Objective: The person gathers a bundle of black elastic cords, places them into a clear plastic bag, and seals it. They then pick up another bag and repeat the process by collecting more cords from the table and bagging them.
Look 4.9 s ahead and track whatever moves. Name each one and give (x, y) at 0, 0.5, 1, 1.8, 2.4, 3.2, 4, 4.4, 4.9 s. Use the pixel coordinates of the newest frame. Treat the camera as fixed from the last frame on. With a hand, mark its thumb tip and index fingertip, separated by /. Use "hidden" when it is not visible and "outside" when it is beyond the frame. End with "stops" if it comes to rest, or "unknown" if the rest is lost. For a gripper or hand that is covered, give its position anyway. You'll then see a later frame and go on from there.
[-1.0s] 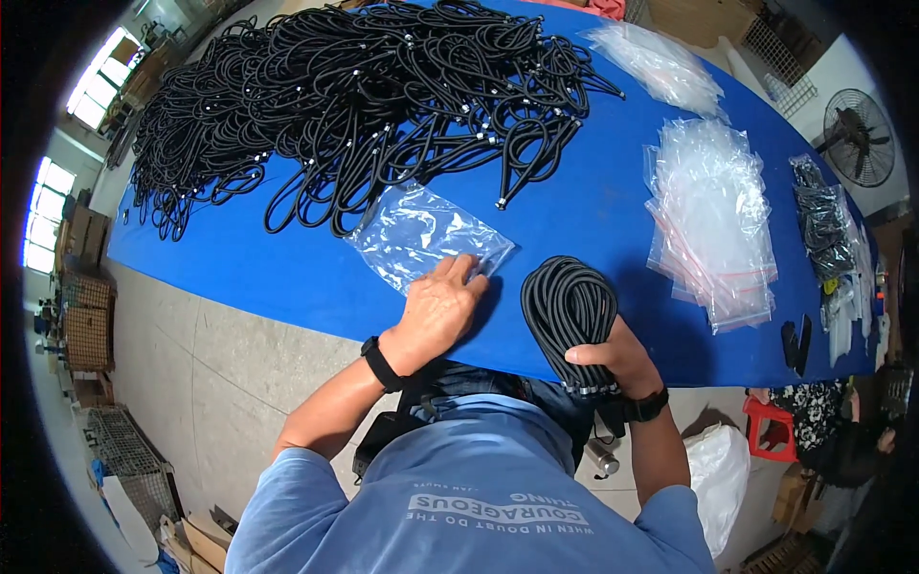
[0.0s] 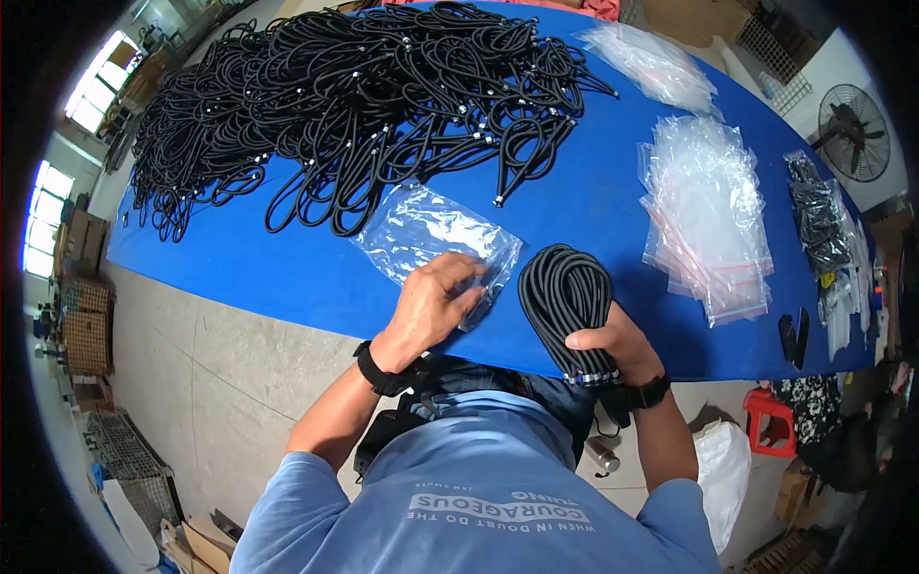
bundle of black elastic cords: (569, 309) (526, 304) (511, 319) (503, 296) (504, 270) (478, 262) (511, 266) (520, 257) (502, 244)
clear plastic zip bag: (435, 247) (425, 253) (436, 232) (446, 209) (460, 230) (463, 225) (515, 272) (520, 257) (503, 235)
left hand: (473, 295)/(485, 259) (468, 281)/(467, 251) (475, 268)/(480, 241) (451, 300)/(448, 281) (495, 297)/(495, 271) (453, 281)/(462, 262) (450, 235)/(442, 236) (466, 209)/(459, 216) (466, 204)/(463, 208)
right hand: (576, 343)/(555, 296) (524, 333)/(505, 301) (496, 338)/(487, 298) (498, 317)/(489, 266) (509, 270)/(514, 247) (517, 255)/(522, 255) (584, 225)/(600, 235) (586, 196)/(592, 180) (544, 234)/(549, 222)

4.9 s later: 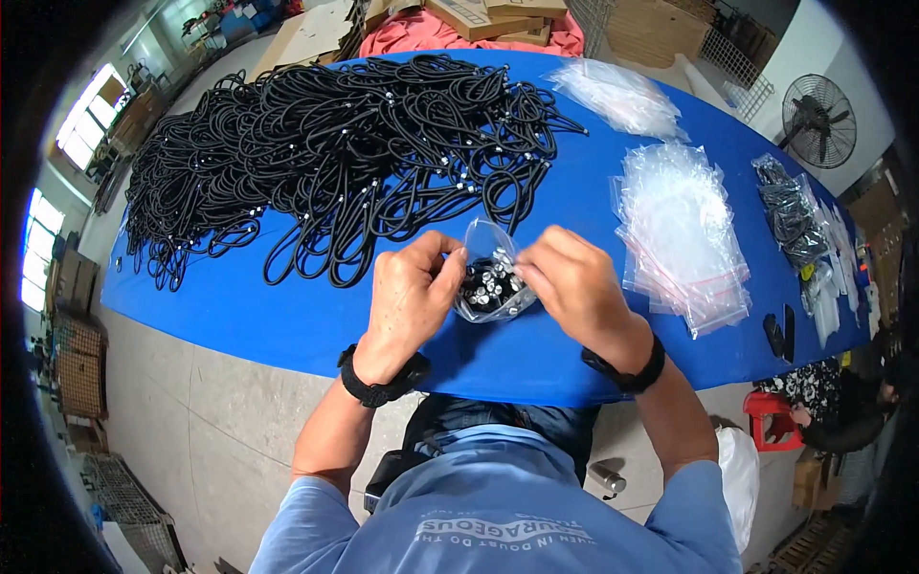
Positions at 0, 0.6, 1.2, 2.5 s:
bundle of black elastic cords: (491, 287) (500, 258) (495, 292) (502, 266)
left hand: (456, 253)/(454, 257) (479, 276)/(468, 252) (474, 267)/(452, 256) (425, 283)/(408, 281)
right hand: (528, 275)/(531, 263) (540, 227)/(546, 223) (568, 232)/(569, 233) (565, 253)/(569, 246)

